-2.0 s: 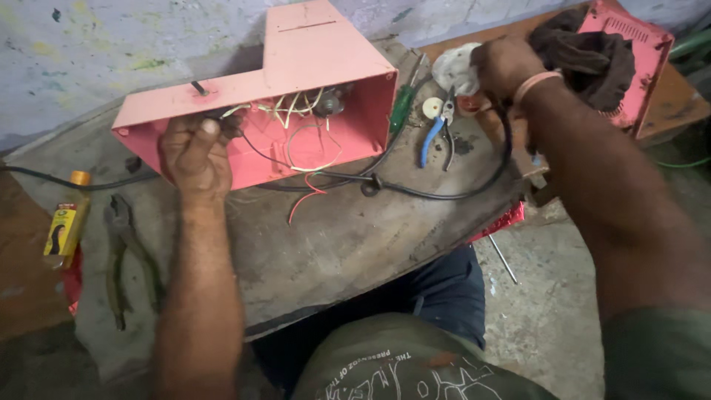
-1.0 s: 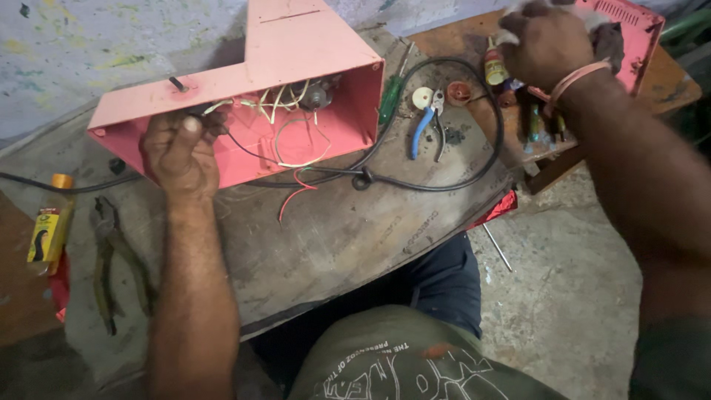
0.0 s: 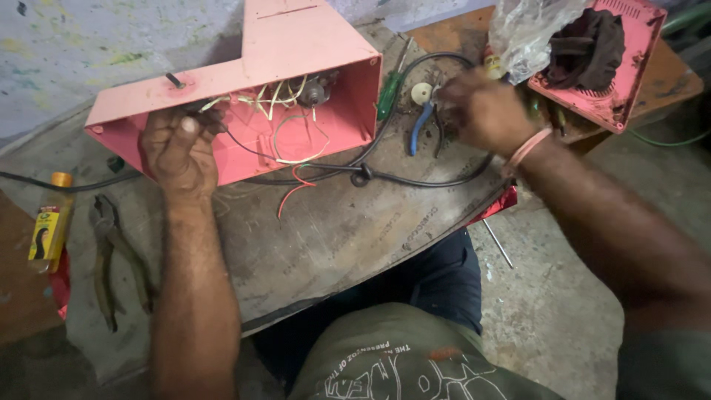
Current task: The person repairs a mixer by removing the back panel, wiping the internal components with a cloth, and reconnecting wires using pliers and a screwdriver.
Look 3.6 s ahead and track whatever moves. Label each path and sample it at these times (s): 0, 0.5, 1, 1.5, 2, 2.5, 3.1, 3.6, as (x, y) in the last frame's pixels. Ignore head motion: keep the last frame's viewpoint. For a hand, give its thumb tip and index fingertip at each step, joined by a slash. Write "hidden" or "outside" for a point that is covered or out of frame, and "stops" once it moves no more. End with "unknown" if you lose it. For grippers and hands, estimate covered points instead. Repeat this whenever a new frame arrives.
black rotary switch: (199, 113) (202, 111) (197, 109) (198, 108) (199, 110) (202, 111) (214, 112) (220, 127)
blue-handled wire cutters: (427, 120) (461, 91) (467, 87) (479, 79) stops
white round plastic knob: (421, 93) (421, 93) (421, 93) (428, 96) (435, 98) (442, 101) stops
left hand: (192, 120)/(184, 88) (194, 117)/(185, 85) (190, 117)/(184, 86) (191, 119)/(182, 82) (192, 119)/(185, 87) (193, 119)/(180, 87) (214, 113)/(205, 101) (226, 120)/(209, 109)
right hand: (452, 113)/(441, 96) (471, 95)/(450, 72) (488, 97)/(474, 85) (423, 103)/(424, 82) (501, 31)/(499, 28) (452, 106)/(455, 102) (478, 100)/(482, 93) (437, 143)/(427, 134)

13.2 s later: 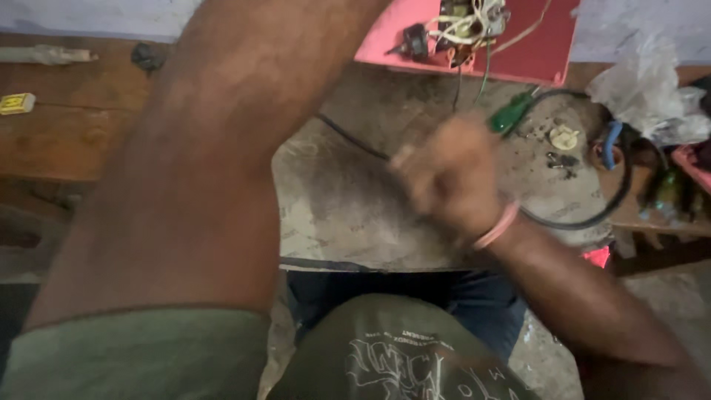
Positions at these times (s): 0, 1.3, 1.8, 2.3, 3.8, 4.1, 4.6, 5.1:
pink mixer housing: hidden hidden hidden (362, 83) (386, 76) stops
black rotary switch: (414, 42) (414, 42) (414, 42) (414, 42) (414, 42) (414, 42) (345, 116) (334, 103)
right hand: (408, 172)/(401, 155) (284, 218)/(261, 183) (413, 202)/(440, 157) (452, 208)/(455, 181) (561, 119)/(566, 122) (584, 212)/(585, 201) (533, 130)/(539, 134) (522, 139)/(527, 140)

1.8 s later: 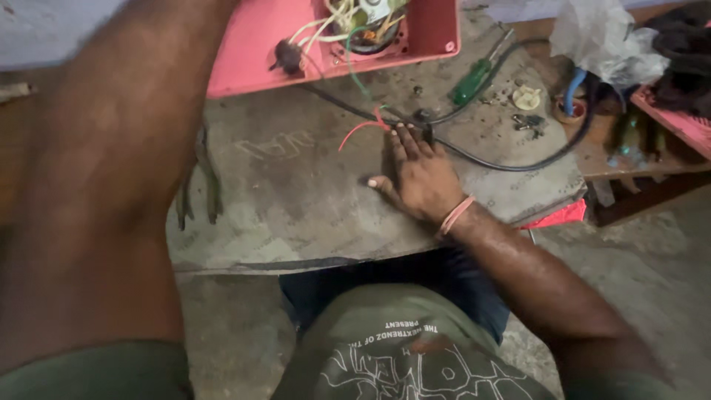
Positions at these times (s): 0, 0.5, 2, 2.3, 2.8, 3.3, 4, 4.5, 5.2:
pink mixer housing: hidden (288, 60) (302, 48) (302, 48) (302, 48) (302, 48) (302, 48) (314, 59) (335, 50)
black rotary switch: (288, 56) (288, 56) (288, 56) (288, 56) (283, 103) (269, 89) (262, 63) (276, 70) (281, 55)
right hand: (374, 180)/(395, 129) (413, 180)/(411, 152) (508, 73)/(514, 75) (522, 165)/(525, 154) (483, 88)/(490, 91) (475, 99)/(480, 99) (421, 17)/(445, 6) (429, 30)/(438, 22) (474, 7)/outside

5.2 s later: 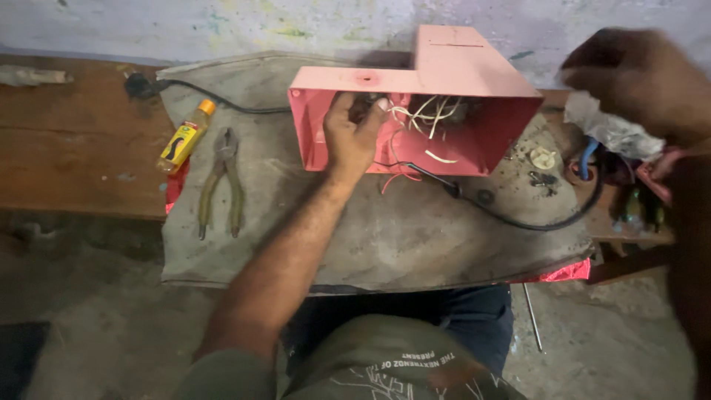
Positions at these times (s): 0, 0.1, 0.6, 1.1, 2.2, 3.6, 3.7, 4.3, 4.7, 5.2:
pink mixer housing: (422, 106) (424, 107) (418, 111) (435, 116) stops
black rotary switch: (370, 102) (370, 105) (377, 103) (376, 102) (385, 106) (376, 130) (377, 133) (375, 126) (369, 123) (370, 113)
left hand: (383, 103)/(377, 96) (385, 105)/(371, 88) (387, 115)/(372, 89) (373, 106)/(365, 79) (379, 107)/(376, 94) (373, 112)/(371, 118) (374, 114)/(371, 125) (372, 111)/(362, 110) (365, 115)/(365, 106) (379, 102)/(372, 103)
right hand: (558, 91)/(566, 83) (591, 62)/(582, 63) (416, 46)/(405, 27) (383, 53)/(385, 50) (394, 78)/(388, 73) (385, 64)/(375, 60) (384, 63)/(375, 58) (382, 67)/(371, 60) (386, 72)/(371, 62) (379, 76)/(373, 71)

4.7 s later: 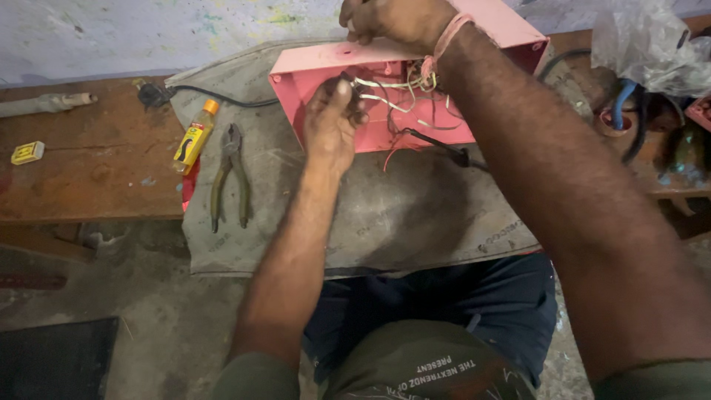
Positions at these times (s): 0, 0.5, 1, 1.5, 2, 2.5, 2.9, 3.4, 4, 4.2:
black rotary switch: (350, 94) (349, 84) (348, 81) (349, 77) (353, 81) stops
left hand: (344, 87)/(344, 77) (357, 70)/(350, 72) (362, 77)/(348, 72) (366, 72)/(358, 71) (368, 80)/(344, 57) (362, 79)/(338, 55) (365, 80)/(339, 55) stops
right hand: (358, 34)/(344, 25) (351, 40)/(344, 35) (358, 32)/(346, 27) (361, 32)/(351, 27) (357, 39)/(350, 31) (354, 44)/(353, 39) (359, 48)/(353, 40) (358, 52)/(359, 40) (356, 51)/(364, 35) (362, 54)/(363, 38)

